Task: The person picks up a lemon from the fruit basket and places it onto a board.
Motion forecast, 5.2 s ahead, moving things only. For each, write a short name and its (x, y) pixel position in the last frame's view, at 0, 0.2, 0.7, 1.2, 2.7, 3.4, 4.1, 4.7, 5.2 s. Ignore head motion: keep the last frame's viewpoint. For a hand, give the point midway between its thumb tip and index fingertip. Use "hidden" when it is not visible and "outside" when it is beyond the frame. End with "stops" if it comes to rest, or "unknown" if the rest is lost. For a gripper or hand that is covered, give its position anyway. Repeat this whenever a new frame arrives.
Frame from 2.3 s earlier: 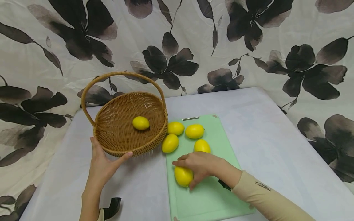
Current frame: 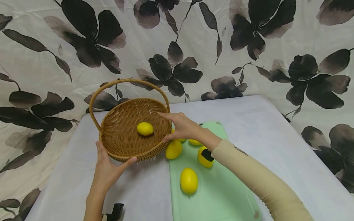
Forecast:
yellow lemon: (145, 129) (145, 129) (145, 129) (145, 129) hidden hidden (135, 129) (129, 122) (137, 118)
right hand: (155, 127) (151, 124) (137, 118) (126, 111) (133, 130) (134, 131) (131, 129) (125, 126) (133, 121)

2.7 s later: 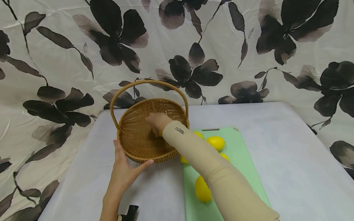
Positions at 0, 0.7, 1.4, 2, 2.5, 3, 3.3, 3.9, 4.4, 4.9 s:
yellow lemon: hidden hidden (151, 129) (146, 123) (154, 119) (162, 117) (164, 118) (169, 121) (173, 125) (182, 132)
right hand: (149, 130) (149, 131) (147, 129) (142, 126) (150, 122) (159, 119) (161, 120) (165, 122) (168, 125) (176, 132)

